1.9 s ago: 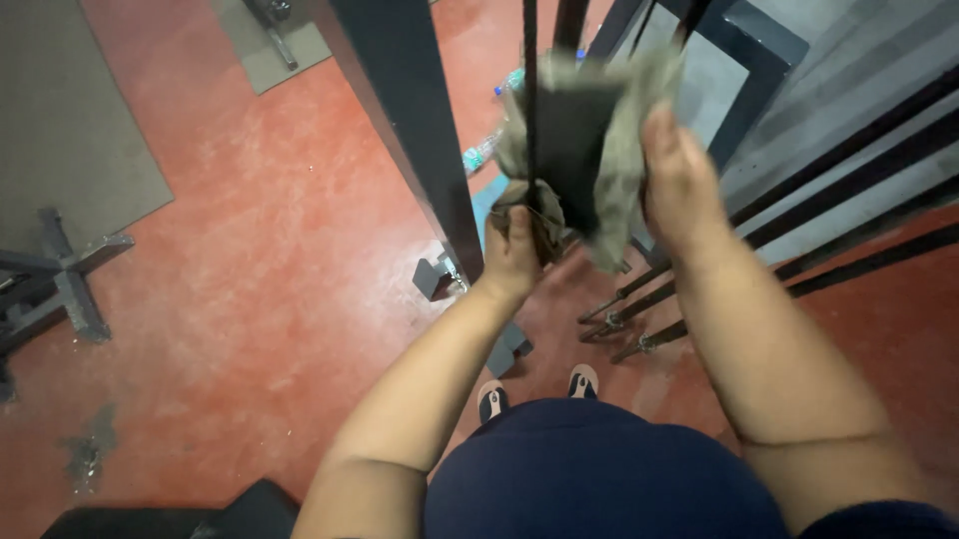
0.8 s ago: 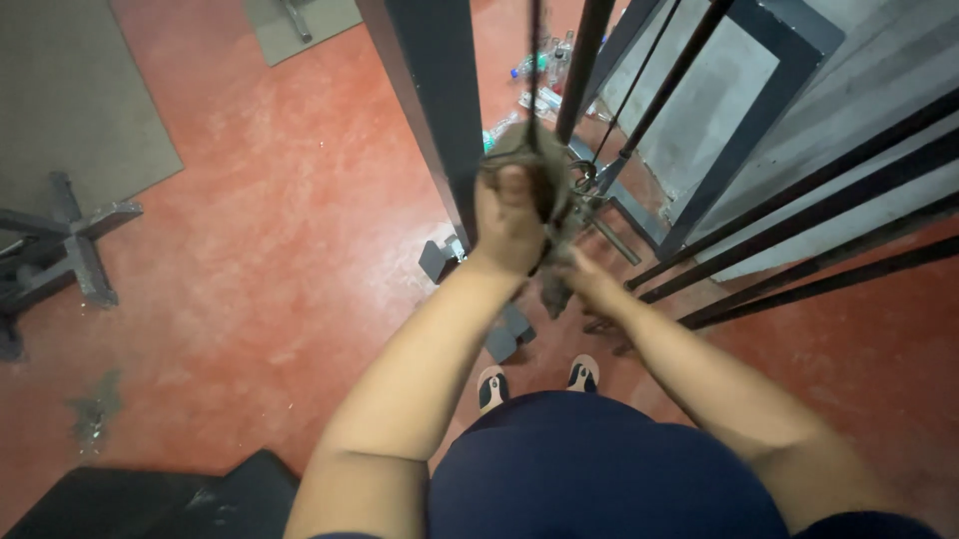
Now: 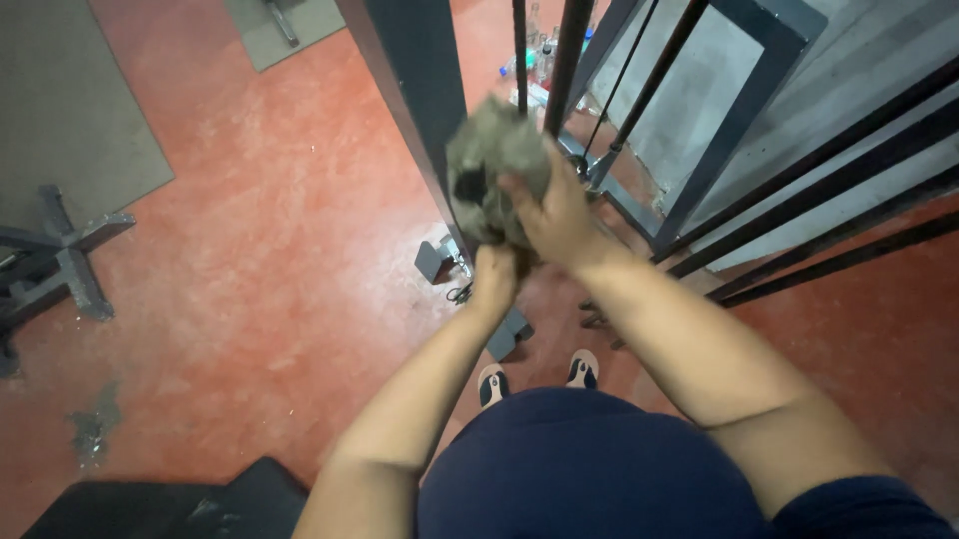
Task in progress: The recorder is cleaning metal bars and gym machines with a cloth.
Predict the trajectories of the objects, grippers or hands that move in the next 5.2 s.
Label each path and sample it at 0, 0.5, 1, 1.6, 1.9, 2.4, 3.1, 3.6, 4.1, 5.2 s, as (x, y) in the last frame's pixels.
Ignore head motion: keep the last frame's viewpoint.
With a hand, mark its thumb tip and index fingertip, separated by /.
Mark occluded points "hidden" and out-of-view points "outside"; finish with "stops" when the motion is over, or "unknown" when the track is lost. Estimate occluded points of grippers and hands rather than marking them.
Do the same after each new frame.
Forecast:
olive-brown cloth: (517, 258) (542, 196) (526, 225) (481, 245) (558, 181) (538, 219) (512, 179) (529, 198) (511, 269) (537, 267)
grey-green cloth with black patch: (494, 172) (552, 272) (586, 142) (542, 181) (545, 152) (554, 60) (536, 266) (590, 181) (504, 187) (484, 120)
left hand: (506, 230)/(525, 231) (514, 199)/(533, 177) (515, 208)/(538, 207) (443, 232)/(472, 221) (536, 185)/(550, 167) (544, 211)/(548, 210) (499, 212)/(510, 202) (523, 187)/(533, 180) (504, 243)/(512, 245) (509, 232)/(527, 242)
right hand: (505, 180)/(520, 131) (528, 262)/(535, 224) (633, 157)/(584, 147) (545, 212)/(570, 178) (534, 261)/(533, 235) (553, 133)/(551, 96) (530, 271)/(536, 237) (608, 184)/(591, 189) (512, 197)/(532, 156) (492, 180)/(511, 110)

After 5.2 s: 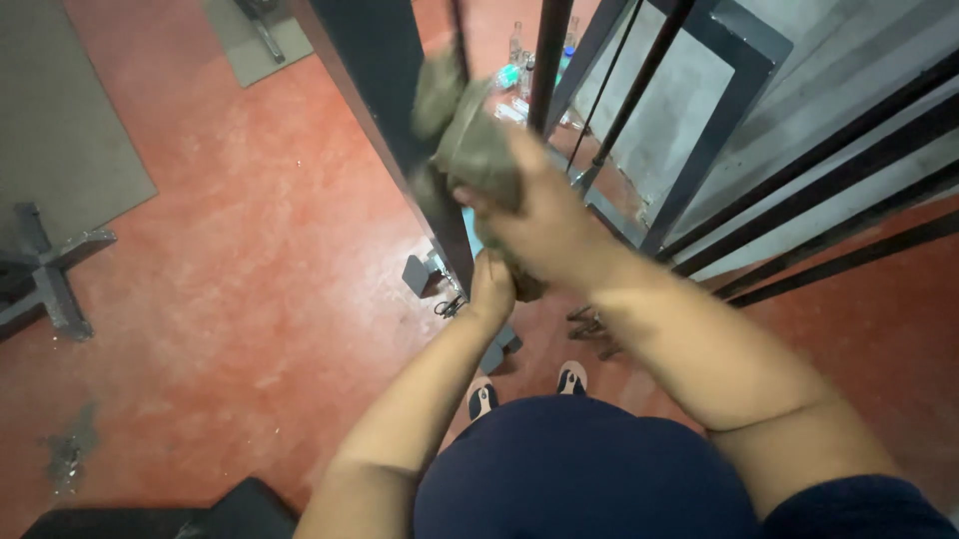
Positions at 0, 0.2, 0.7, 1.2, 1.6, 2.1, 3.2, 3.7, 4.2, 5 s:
olive-brown cloth: (523, 279) (485, 278) (313, 119) (417, 211) (317, 99) (381, 166) hidden (462, 99) (493, 54) hidden
grey-green cloth with black patch: (465, 138) (482, 194) (515, 73) (487, 162) (460, 118) (475, 155) (534, 7) (604, 13) outside (516, 135)
left hand: (495, 244)/(512, 253) (464, 256)/(469, 252) (317, 178)/(359, 136) (403, 198)/(379, 153) (266, 163)/(288, 82) (475, 205)/(395, 176) (542, 99)/(517, 92) (445, 101)/(421, 82) (549, 41)/(487, 11) (524, 170)/(511, 159)
right hand: (473, 197)/(491, 128) (503, 224)/(509, 182) (469, 141)/(473, 124) (447, 214)/(444, 210) (456, 130)/(455, 84) (487, 172)/(478, 151) (511, 66)/(513, 44) (589, 58)/outside outside (500, 173)/(498, 151)

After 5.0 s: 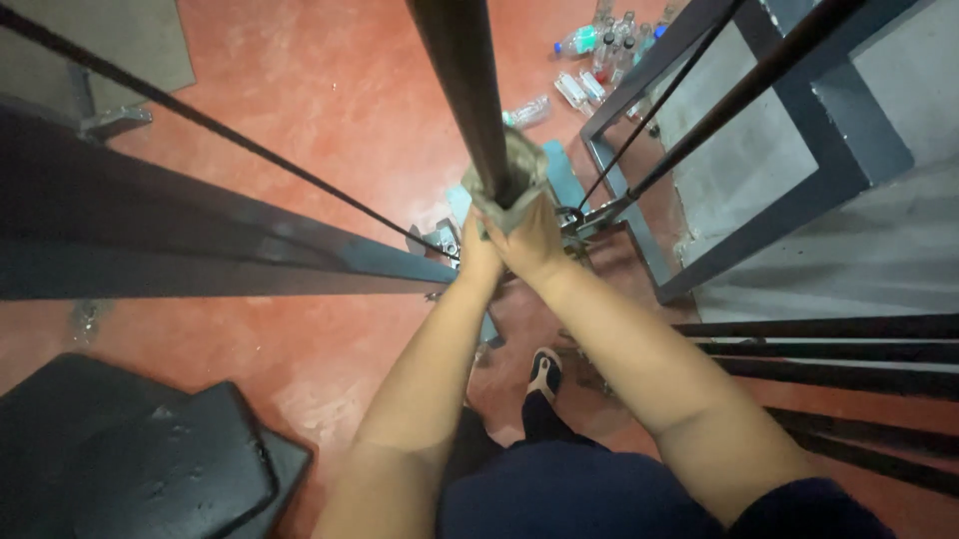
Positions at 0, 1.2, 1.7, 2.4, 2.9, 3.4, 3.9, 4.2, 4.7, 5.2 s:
olive-brown cloth: hidden (752, 57) (580, 202) (732, 42) (632, 137) (542, 233) (674, 183) (591, 237) (578, 340) (574, 465)
grey-green cloth with black patch: (506, 177) (559, 258) (736, 34) (588, 235) (748, 40) (657, 70) (608, 281) (596, 330) (628, 350) (613, 496)
left hand: (515, 210)/(507, 191) (669, 41)/outside (551, 153)/(592, 170) outside (572, 73)/(653, 65) (517, 195)/(555, 204) (659, 157)/(668, 130) (606, 219)/(592, 205) (586, 286)/(604, 298) (605, 473)/(614, 467)
right hand: (476, 216)/(480, 190) (549, 256)/(564, 226) (799, 71)/(707, 88) (577, 238)/(616, 208) (795, 75)/(769, 71) (746, 5)/outside (570, 260)/(574, 222) (597, 325)/(590, 302) (693, 356)/(651, 331) outside/(641, 531)

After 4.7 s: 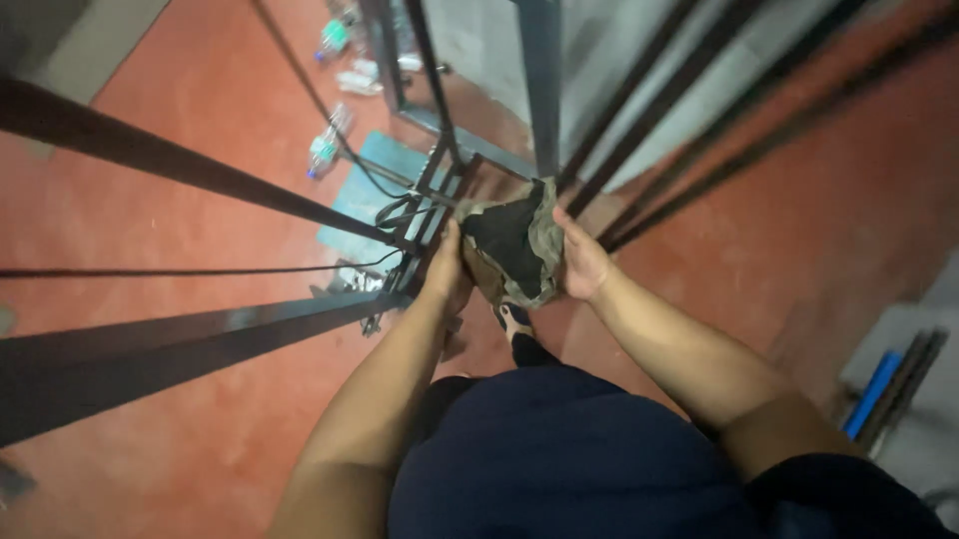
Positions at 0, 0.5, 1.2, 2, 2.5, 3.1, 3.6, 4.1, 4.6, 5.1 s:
olive-brown cloth: (482, 266) (539, 359) outside outside outside (694, 522) (743, 492) (832, 484) (593, 425) (531, 519)
grey-green cloth with black patch: (514, 243) (583, 357) outside outside outside outside outside outside (632, 475) (542, 451)
long blue pole: (872, 394) (872, 394) (872, 394) (872, 394) (872, 394) outside (746, 496) (770, 483) (659, 418) (555, 412)
left hand: (451, 220)/(478, 221) (562, 344)/(569, 336) outside outside outside (719, 518)/(700, 516) (751, 465)/(750, 475) (810, 461)/(808, 465) (541, 428)/(598, 412) outside/(530, 443)
right hand: (557, 208)/(520, 215) (647, 387)/(637, 369) outside outside outside outside outside outside/(765, 533) (627, 453)/(679, 428) (523, 430)/(539, 377)

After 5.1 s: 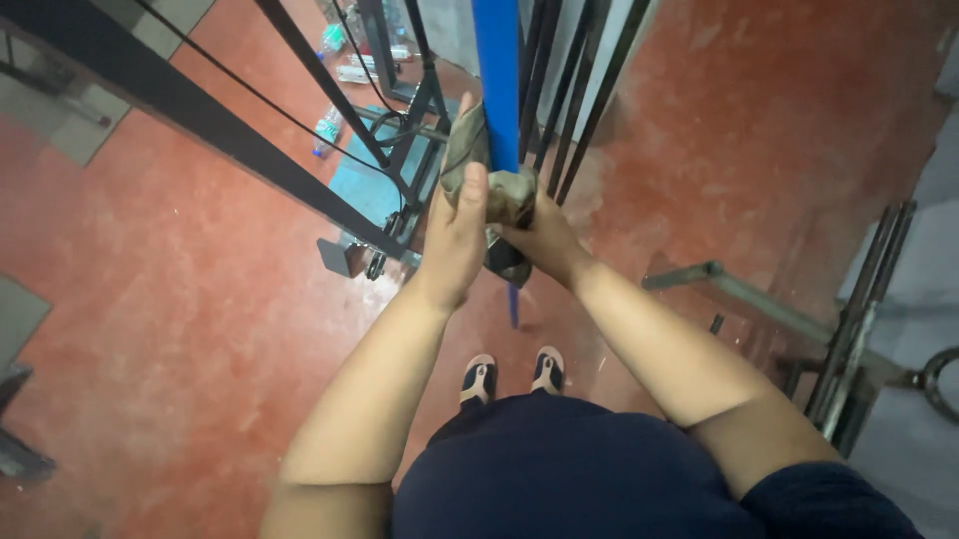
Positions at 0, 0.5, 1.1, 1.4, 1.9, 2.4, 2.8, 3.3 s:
olive-brown cloth: (477, 162) (489, 163) (509, 131) (543, 144) (498, 98) (476, 173) (466, 207) (533, 133)
grey-green cloth with black patch: (512, 247) (525, 253) (544, 248) (525, 262) (597, 98) (543, 70) (559, 92) (532, 244)
long blue pole: (503, 142) (519, 132) (526, 100) (516, 88) (528, 205) (542, 278) (544, 195) (514, 82)
left hand: (477, 164)/(472, 107) (484, 182)/(503, 166) (587, 124)/(461, 45) (590, 88)/(518, 52) (534, 66)/(486, 50) (561, 173)/(528, 151) (437, 180)/(438, 180) (570, 95)/(523, 64)
right hand: (493, 227)/(502, 174) (503, 224)/(505, 181) (508, 199)/(522, 129) (497, 215)/(501, 163) (618, 90)/(601, 74) (487, 58)/outside (515, 94)/(565, 44) (514, 237)/(517, 203)

